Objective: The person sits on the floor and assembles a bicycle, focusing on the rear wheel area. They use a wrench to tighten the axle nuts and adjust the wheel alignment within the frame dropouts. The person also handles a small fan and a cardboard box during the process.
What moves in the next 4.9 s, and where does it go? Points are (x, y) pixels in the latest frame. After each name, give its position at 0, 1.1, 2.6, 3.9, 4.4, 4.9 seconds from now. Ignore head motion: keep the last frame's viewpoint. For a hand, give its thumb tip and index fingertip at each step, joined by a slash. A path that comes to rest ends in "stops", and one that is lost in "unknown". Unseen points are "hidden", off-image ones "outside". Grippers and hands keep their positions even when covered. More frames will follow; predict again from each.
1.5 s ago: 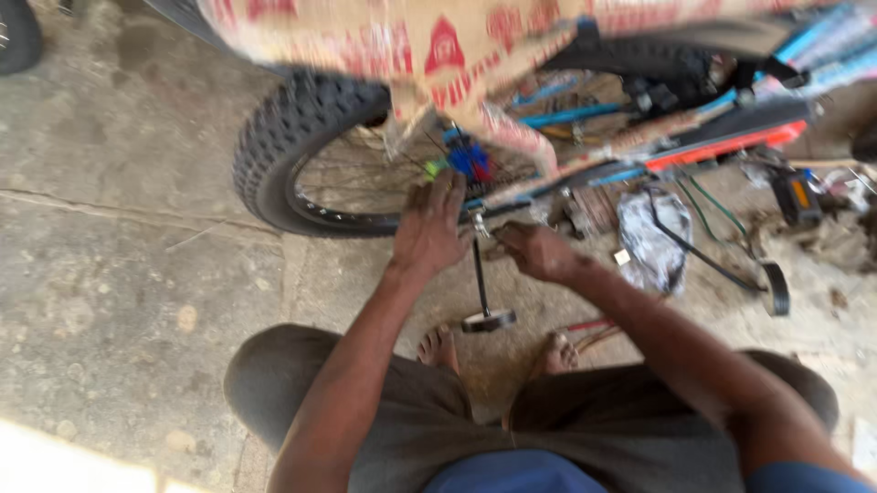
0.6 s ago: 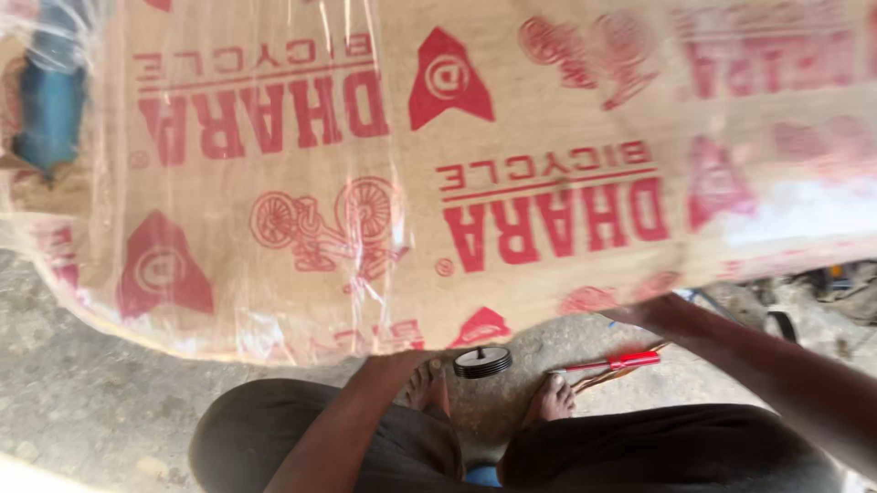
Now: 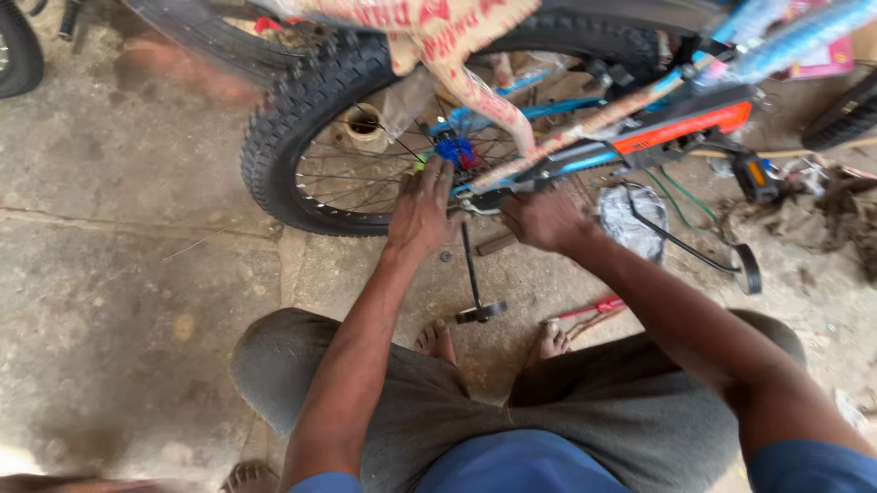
blue bicycle in cardboard and plastic wrapping: (630, 110) (617, 98) (607, 25) (606, 14) (604, 30) (613, 1)
silver double-ended ring wrench: (493, 211) (529, 179) (531, 205) hidden hidden hidden
left hand: (465, 221)/(443, 161) (450, 266)/(450, 251) outside outside (463, 10)/outside outside
right hand: (504, 219)/(513, 211) (541, 182)/(566, 175) (565, 195)/(564, 197) (519, 187)/(516, 190) (501, 203)/(500, 204) (518, 196)/(517, 197)

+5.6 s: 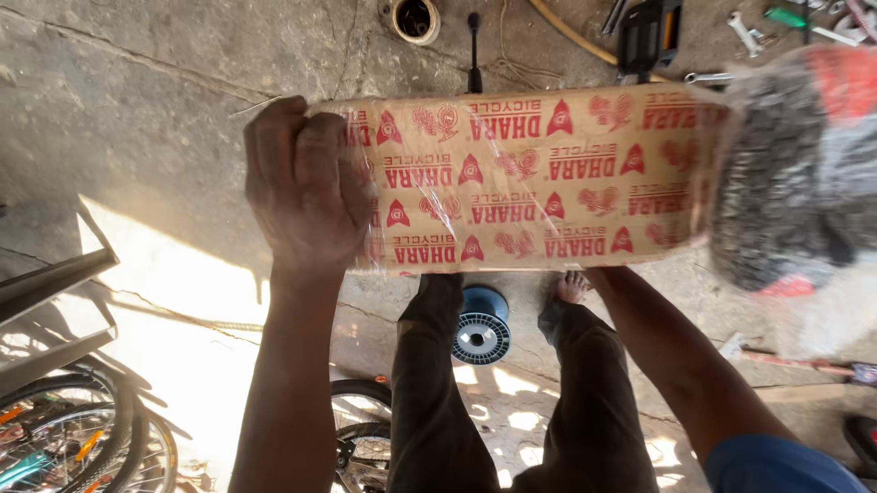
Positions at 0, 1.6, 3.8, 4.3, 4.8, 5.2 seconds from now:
blue bicycle in cardboard and plastic wrapping: (651, 171) (663, 155) hidden hidden (594, 120) (660, 174)
silver double-ended ring wrench: hidden hidden (541, 292) (506, 301) (488, 329) (466, 364)
blue plastic spool: (480, 326) (480, 326) (480, 326) (480, 326) (464, 338) (440, 353)
black kickstand: (474, 60) (462, 14) hidden hidden hidden hidden
left hand: (329, 140)/(333, 124) (338, 125)/(331, 103) unknown
right hand: (545, 220)/(549, 215) (538, 227)/(546, 223) (532, 269)/(547, 266) (500, 299)/(502, 299) (464, 349)/(465, 335) (437, 373)/(446, 362)

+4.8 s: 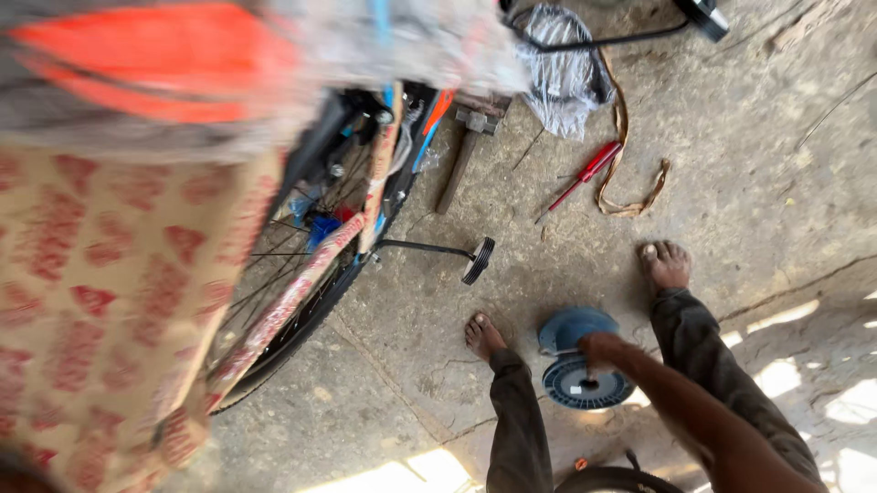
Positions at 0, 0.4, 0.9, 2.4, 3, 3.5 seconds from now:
blue bicycle in cardboard and plastic wrapping: (329, 123) (238, 142) (212, 42) outside outside outside
silver double-ended ring wrench: (572, 352) (549, 450) outside outside outside outside
blue plastic spool: (584, 360) (521, 431) outside (380, 472) outside outside
left hand: (87, 458)/(101, 449) outside outside (73, 317)/(181, 317) outside/(501, 485) outside
right hand: (591, 374)/(580, 358) (531, 459)/(535, 434) outside outside/(340, 453) outside outside

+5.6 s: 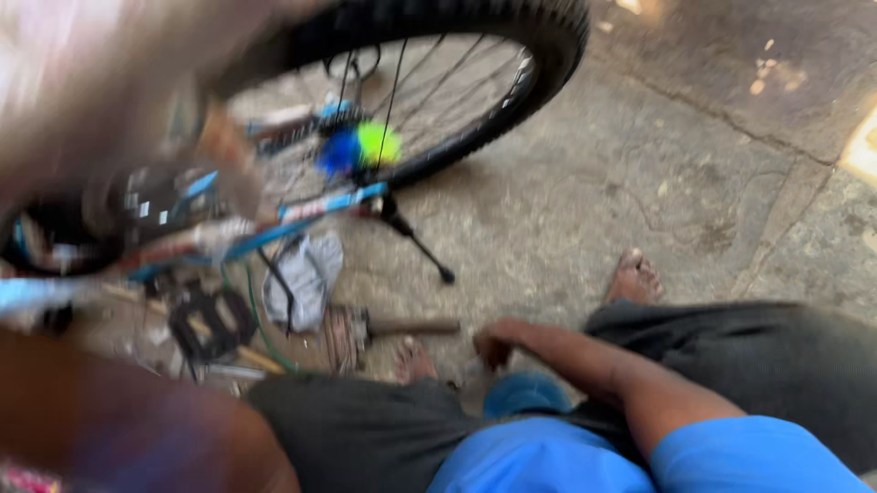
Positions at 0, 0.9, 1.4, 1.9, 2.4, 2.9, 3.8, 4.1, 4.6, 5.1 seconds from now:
blue bicycle in cardboard and plastic wrapping: hidden hidden (116, 337) (41, 419) (23, 414) (98, 300) (112, 252) (91, 233) (115, 236) (62, 315)
silver double-ended ring wrench: hidden (493, 306) (493, 306) (480, 315) (470, 275) (439, 259) (469, 185) (433, 179) (449, 182) (390, 254)
black kickstand: hidden hidden (387, 286) (395, 294) (399, 262) stops
right hand: (489, 373)/(487, 363) (460, 392)/(454, 391) (466, 350)/(463, 353) (497, 279)/(488, 272) (478, 267)/(478, 268) (431, 225)/(443, 221) (571, 118)/(548, 117) (550, 66)/(521, 87) (565, 99)/(535, 114) (498, 123)/(478, 148)

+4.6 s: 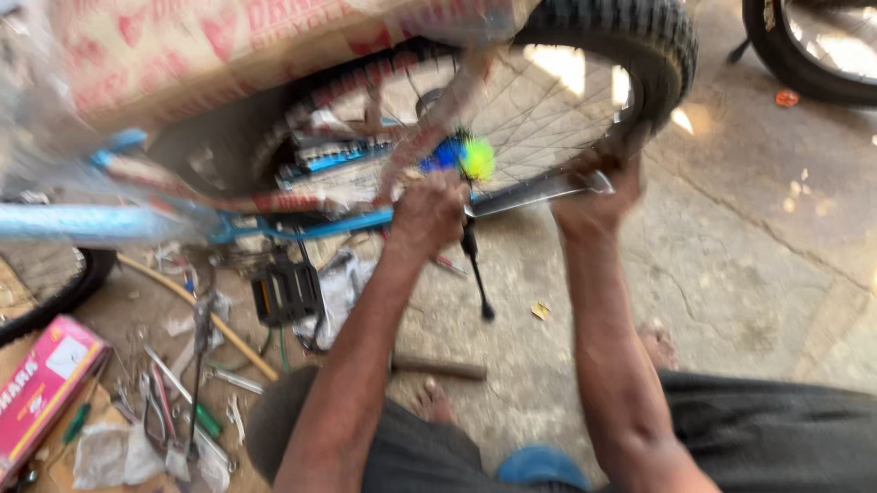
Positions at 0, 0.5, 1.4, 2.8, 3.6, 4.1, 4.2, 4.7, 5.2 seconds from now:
blue bicycle in cardboard and plastic wrapping: (240, 185) (218, 222) (181, 221) (178, 246) (185, 244) (182, 238) (174, 237) (184, 245) (186, 242)
silver double-ended ring wrench: (540, 196) (514, 214) hidden (467, 243) (522, 213) (426, 246) (465, 255) (460, 272) (460, 272)
left hand: (448, 208)/(455, 201) (442, 200)/(430, 194) (392, 158)/(386, 179) (396, 149)/(400, 151) (403, 159)/(401, 153) (402, 154)/(397, 145) (396, 152)/(394, 146) (423, 158)/(399, 162) (424, 152)/(400, 156)
right hand: (642, 152)/(615, 159) (606, 145)/(582, 165) (431, 202)/(414, 199) (461, 238)/(465, 236) (532, 229)/(555, 214) (389, 266)/(389, 255) (443, 237)/(445, 233) (441, 209)/(460, 217) (520, 191)/(485, 209)

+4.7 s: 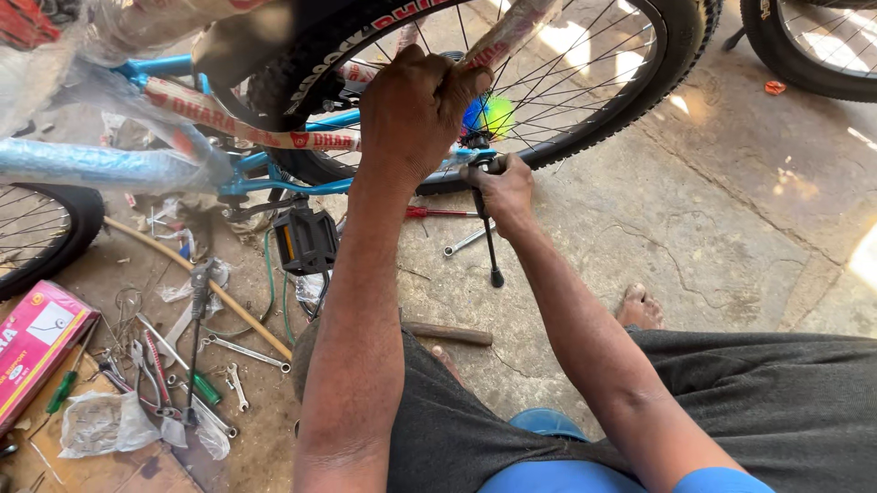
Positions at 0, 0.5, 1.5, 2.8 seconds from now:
black kickstand: (486, 223) (489, 222) (489, 222) (490, 274)
left hand: (488, 74)/(453, 91) (488, 70)/(454, 85) (488, 85)/(450, 80) (483, 78)/(458, 65)
right hand: (467, 168)/(484, 178) (544, 154)/(509, 171) (519, 168)/(491, 176) (475, 246)/(481, 232)

